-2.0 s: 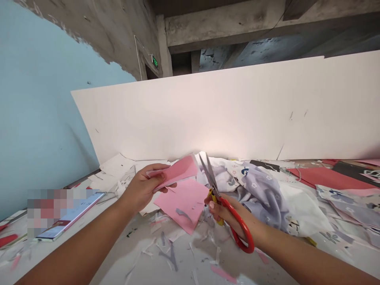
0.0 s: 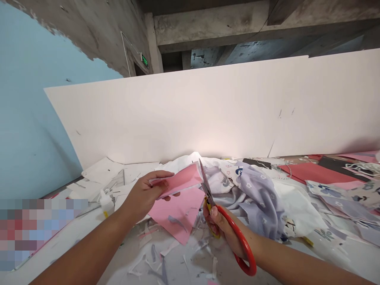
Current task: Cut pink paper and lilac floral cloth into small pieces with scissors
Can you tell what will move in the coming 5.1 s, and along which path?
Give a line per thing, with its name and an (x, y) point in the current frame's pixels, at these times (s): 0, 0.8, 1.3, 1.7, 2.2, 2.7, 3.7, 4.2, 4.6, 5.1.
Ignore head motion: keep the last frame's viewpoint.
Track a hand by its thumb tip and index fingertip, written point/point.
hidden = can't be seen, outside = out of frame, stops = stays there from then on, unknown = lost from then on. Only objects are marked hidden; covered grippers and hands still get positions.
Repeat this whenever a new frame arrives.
right hand: (212, 206)/(210, 225) (210, 205)/(219, 227) (211, 204)/(216, 227) (214, 209)/(206, 225) (213, 207)/(203, 221) (212, 206)/(209, 224) (213, 208)/(208, 224) (212, 205)/(216, 225) (209, 203)/(219, 226) (210, 206)/(207, 223)

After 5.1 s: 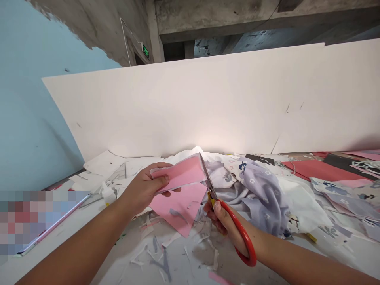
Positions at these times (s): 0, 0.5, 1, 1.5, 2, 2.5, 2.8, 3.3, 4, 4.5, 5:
scissors with red and yellow handles: (215, 199) (216, 198) (217, 197) (215, 198) (228, 195) (225, 197) (224, 196) (213, 206) (220, 204) (207, 210) (197, 228)
pink paper rectangle: (181, 173) (182, 177) (182, 176) (180, 176) (186, 195) (178, 214) (156, 250) (151, 266) stops
small lilac floral cloth piece: (186, 184) (187, 188) (187, 188) (186, 187) (196, 212) (200, 209) (198, 219) (198, 234) (199, 228) (170, 194) (186, 208)
left hand: (172, 175)/(172, 168) (173, 178)/(175, 170) (172, 177)/(173, 170) (172, 177)/(172, 170) (177, 192)/(181, 185) (166, 205)/(170, 203) (163, 215)/(165, 215) (202, 229)/(199, 219) (201, 225)/(204, 214) (169, 186)/(168, 185) (184, 197)/(184, 194)
right hand: (214, 201)/(210, 218) (214, 200)/(218, 219) (213, 196)/(220, 219) (213, 200)/(207, 216) (213, 198)/(215, 207) (210, 210)/(213, 209) (213, 209)/(215, 206) (206, 219)/(207, 216) (203, 216)/(206, 213) (206, 224)/(210, 219) (204, 225)/(202, 219)

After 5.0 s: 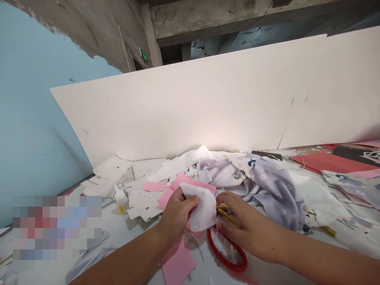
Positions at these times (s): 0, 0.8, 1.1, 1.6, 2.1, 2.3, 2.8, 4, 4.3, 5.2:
small lilac floral cloth piece: (201, 206) (211, 216) (213, 216) (211, 215) (210, 211) (210, 209) (211, 207) (212, 210) stops
left hand: (198, 195)/(197, 192) (210, 205)/(209, 206) (210, 204)/(211, 206) (201, 206)/(201, 205) (202, 211)/(201, 201) (206, 206)/(203, 203) (209, 203)/(206, 206) (208, 206)/(201, 207) (211, 208)/(207, 210) (210, 209)/(207, 202)
right hand: (221, 222)/(218, 216) (221, 211)/(215, 210) (217, 206)/(224, 209) (221, 206)/(220, 206) (221, 222)/(218, 205) (217, 210)/(221, 208) (217, 204)/(216, 208) (216, 204)/(216, 211) (216, 205)/(215, 208) (217, 208)/(219, 203)

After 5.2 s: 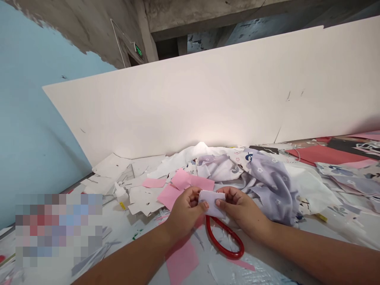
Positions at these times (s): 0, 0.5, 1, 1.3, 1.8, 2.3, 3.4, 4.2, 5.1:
small lilac floral cloth piece: (212, 203) (210, 202) (210, 201) (210, 199) (210, 198) (216, 210) (214, 195) (211, 196) (211, 198)
left hand: (209, 201)/(205, 195) (207, 198)/(204, 196) (208, 198)/(204, 197) (207, 197)/(203, 196) (213, 204)/(207, 194) (215, 216)/(210, 205) (206, 197)/(207, 198) (204, 208)/(201, 199) (206, 195)/(205, 199)
right hand: (215, 200)/(217, 196) (214, 199)/(215, 200) (216, 195)/(219, 199) (212, 206)/(213, 201) (213, 203)/(220, 203) (216, 199)/(215, 202) (219, 193)/(217, 190) (222, 203)/(221, 191) (215, 193)/(218, 197)

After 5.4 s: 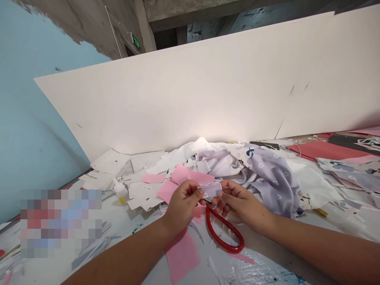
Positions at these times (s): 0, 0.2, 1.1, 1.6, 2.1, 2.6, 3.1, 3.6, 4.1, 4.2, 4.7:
small lilac floral cloth piece: (211, 191) (212, 191) (211, 193) (212, 191) (214, 192) (212, 194) (212, 188) (210, 190) (207, 206) (207, 203) (207, 195)
left hand: (205, 189)/(202, 193) (206, 191)/(203, 194) (205, 196)/(206, 198) (204, 193)/(206, 191) (203, 195)/(202, 191) (200, 191)/(202, 194) (205, 190)/(205, 189) (204, 191)/(205, 191) (216, 206)/(217, 208) (217, 205)/(218, 211) (208, 192)/(206, 204)
right hand: (217, 191)/(217, 192) (218, 190)/(220, 193) (218, 190)/(218, 195) (221, 190)/(219, 187) (220, 193)/(219, 188) (222, 192)/(223, 191) (220, 185)/(221, 189) (218, 188)/(216, 188) (218, 204)/(217, 211) (218, 204)/(217, 211) (226, 192)/(221, 194)

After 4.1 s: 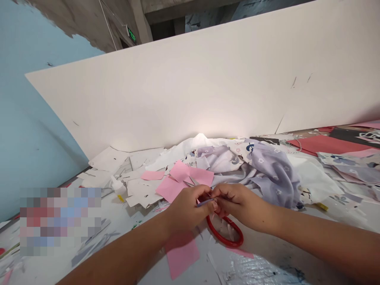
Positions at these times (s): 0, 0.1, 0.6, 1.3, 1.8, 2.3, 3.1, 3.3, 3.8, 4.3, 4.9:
scissors with red and yellow handles: (215, 219) (215, 219) (215, 219) (213, 201) (221, 182) (224, 183) (221, 193) stops
small lilac floral cloth piece: (206, 202) (206, 200) (206, 191) (191, 176) (185, 172) (188, 172) (194, 175) (195, 175) (188, 180) stops
left hand: (215, 203)/(216, 205) (216, 201)/(217, 207) (207, 188)/(205, 200) (193, 177)/(194, 185) (187, 172)/(189, 180) (189, 171)/(192, 180) (195, 176)/(195, 185) stops
right hand: (217, 200)/(216, 208) (217, 200)/(216, 207) (225, 188)/(220, 190) (220, 218)/(227, 208) (222, 190)/(226, 191) (220, 210)/(222, 191) (218, 221)/(215, 190) (219, 222)/(216, 191) (220, 221)/(217, 194) (215, 213)/(216, 201) (216, 211)/(217, 204)

